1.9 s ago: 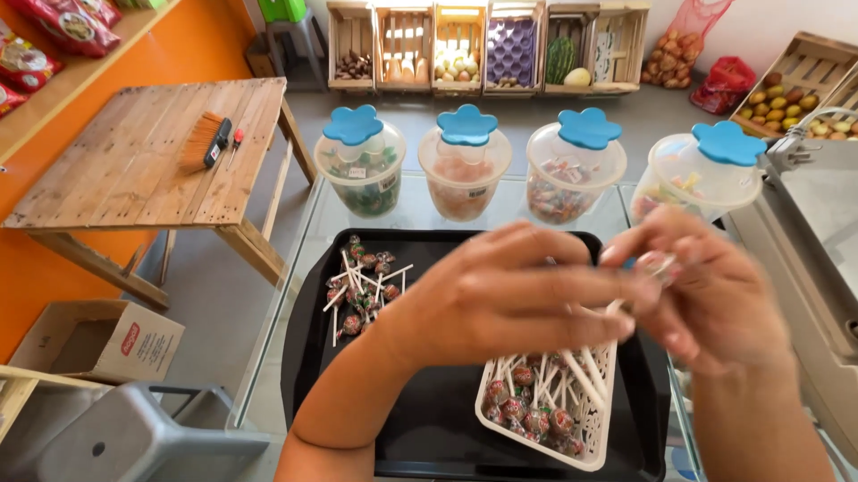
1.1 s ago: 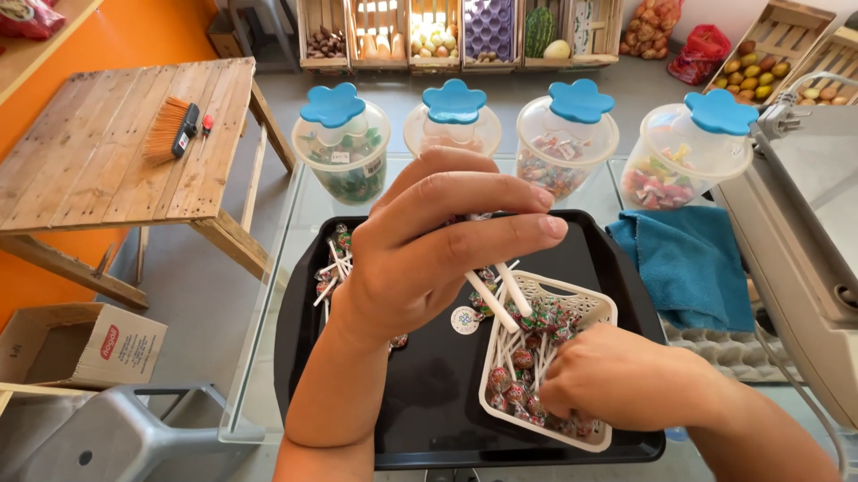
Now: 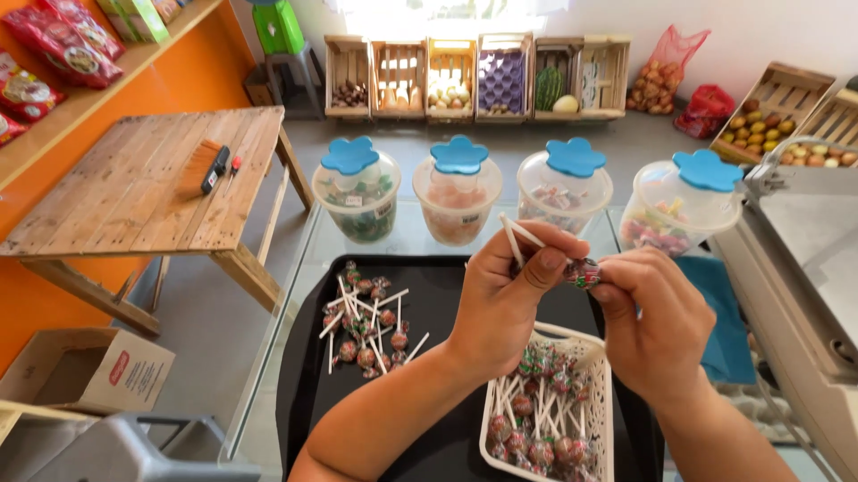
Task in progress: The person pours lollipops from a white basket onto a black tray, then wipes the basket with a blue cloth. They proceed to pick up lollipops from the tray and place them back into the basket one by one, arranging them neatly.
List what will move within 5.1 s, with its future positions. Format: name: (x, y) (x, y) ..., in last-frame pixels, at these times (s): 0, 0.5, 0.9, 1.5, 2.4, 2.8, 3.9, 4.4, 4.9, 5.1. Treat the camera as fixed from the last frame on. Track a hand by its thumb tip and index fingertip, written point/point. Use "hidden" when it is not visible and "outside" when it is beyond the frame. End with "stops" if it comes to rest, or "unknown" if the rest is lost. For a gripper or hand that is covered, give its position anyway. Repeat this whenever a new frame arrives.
red and green wrapped lollipop: (581, 273) (633, 304) (574, 429) hidden hidden hidden hidden hidden hidden hidden
green wrapped lollipop: (519, 262) (483, 249) (452, 237) (484, 255) (587, 269) (587, 267) (573, 339) hidden hidden hidden
left hand: (558, 253)/(568, 244) (576, 298)/(617, 322) (490, 217)/(507, 196) (529, 246)/(542, 214) (568, 255)/(566, 255) (582, 271)/(563, 261) (548, 456)/(594, 354) (537, 282)/(537, 251) (482, 367)/(527, 313) (485, 362)/(506, 316)
right hand: (607, 281)/(602, 280) (673, 312)/(664, 298) (588, 436)/(573, 414) (562, 432)/(541, 402) (603, 284)/(603, 281) (625, 266)/(611, 269) (594, 314)/(580, 322) (537, 344)/(540, 312) (597, 355)/(595, 314) (608, 356)/(603, 313)

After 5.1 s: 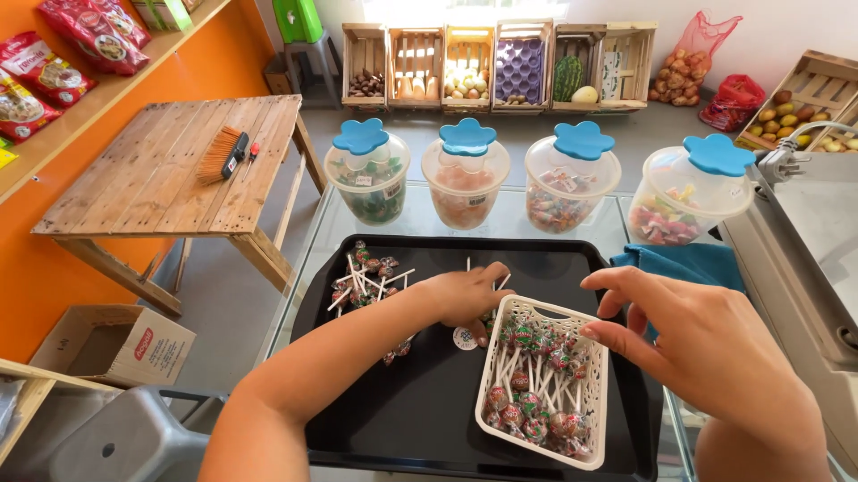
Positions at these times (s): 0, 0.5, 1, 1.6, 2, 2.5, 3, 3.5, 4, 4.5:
yellow and green wrapped lollipop: (482, 296) (485, 299) (560, 255) (636, 266) (584, 288) (584, 269) (585, 335) (581, 340) (577, 346) (577, 346)
red and green wrapped lollipop: hidden hidden hidden hidden hidden hidden (505, 242) (519, 252) (555, 241) (576, 237)
red wrapped lollipop: hidden hidden hidden hidden hidden hidden hidden (513, 273) (562, 269) (584, 278)
left hand: (483, 342)/(506, 299) (473, 291)/(477, 293) (531, 246)/(543, 243) (570, 234)/(571, 233) (575, 277)/(597, 296) (578, 247)/(575, 256) (567, 257)/(545, 233) (558, 265)/(560, 239) (555, 233)/(585, 213) (570, 251)/(592, 203)
right hand: (593, 331)/(592, 291) (589, 315)/(589, 283) (548, 277)/(546, 242) (660, 276)/(667, 273) (615, 293)/(610, 286) (602, 273)/(612, 252) (626, 324)/(591, 334) (591, 328)/(580, 321) (557, 329)/(589, 257) (601, 250)/(608, 243)

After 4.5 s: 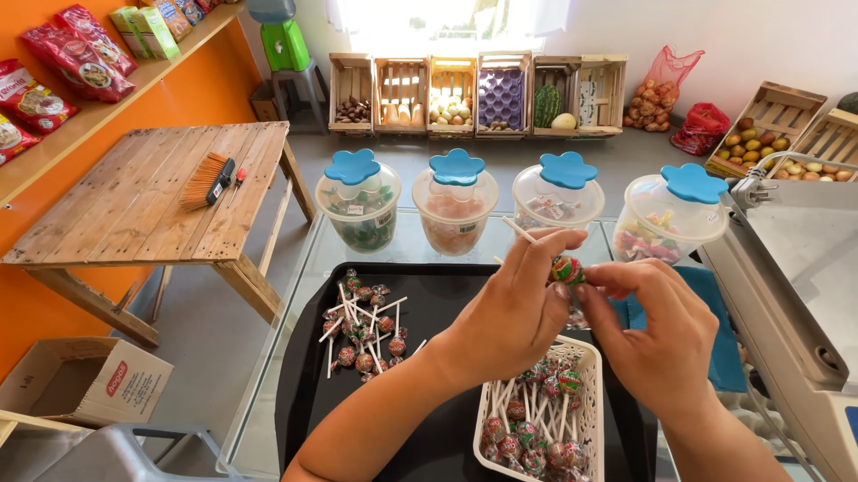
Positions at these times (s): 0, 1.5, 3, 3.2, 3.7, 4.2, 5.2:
red and green wrapped lollipop: (564, 269) (553, 376) hidden hidden hidden hidden hidden
left hand: (560, 284)/(579, 237) (552, 279)/(563, 260) (585, 335)/(574, 283) (570, 336)/(552, 234) (536, 303)/(520, 239) (425, 390)/(426, 336) (525, 273)/(530, 247)
right hand: (589, 281)/(595, 274) (546, 379)/(562, 370) (592, 300)/(595, 298) (601, 301)/(604, 311) (546, 358)/(555, 342) (588, 377)/(578, 333) (602, 313)/(610, 277)

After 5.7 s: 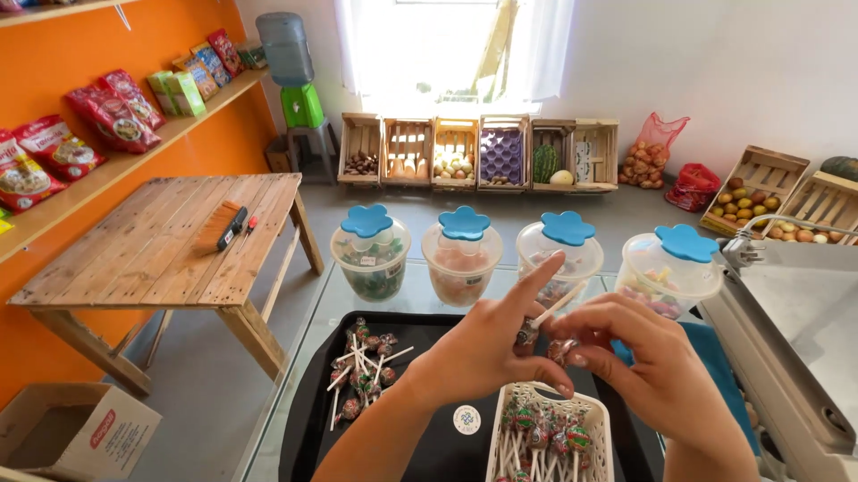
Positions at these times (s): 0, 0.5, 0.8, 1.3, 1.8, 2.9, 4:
red wrapped lollipop: (563, 351) (556, 345) (544, 328) (572, 405) hidden hidden hidden
dark red wrapped lollipop: (526, 336) (499, 312) (482, 296) (451, 269) (533, 325) (598, 370) hidden
left hand: (571, 389)/(565, 254) (551, 342)/(567, 353) (566, 332)/(523, 323) (460, 274)/(480, 263) (544, 331)/(537, 332) (551, 388)/(543, 407) (364, 412)/(394, 378)
right hand: (574, 346)/(561, 322) (576, 335)/(569, 331) (571, 324)/(568, 318) (607, 433)/(586, 424) (629, 462)/(611, 446) (633, 374)/(629, 362) (670, 461)/(632, 430)

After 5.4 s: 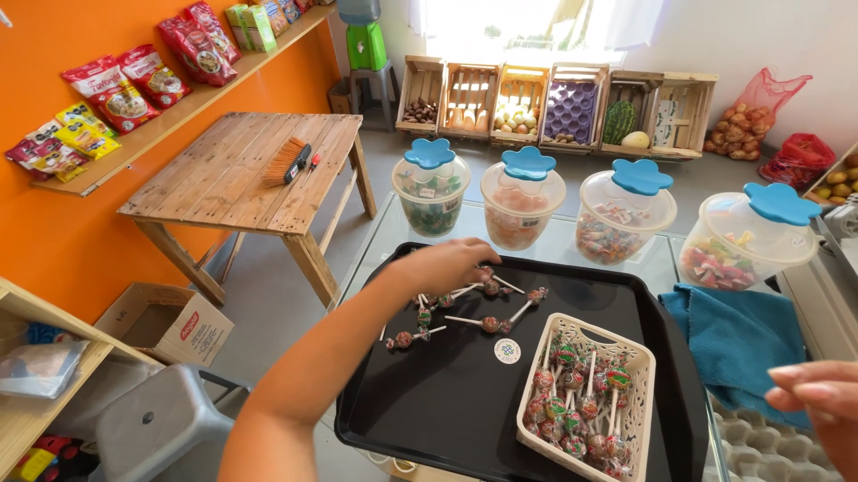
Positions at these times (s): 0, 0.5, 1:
bunch of wrapped lollipops: (449, 292) (433, 296) (474, 284)
left hand: (486, 280)/(494, 265) (422, 327)/(423, 314) (488, 303)/(480, 291)

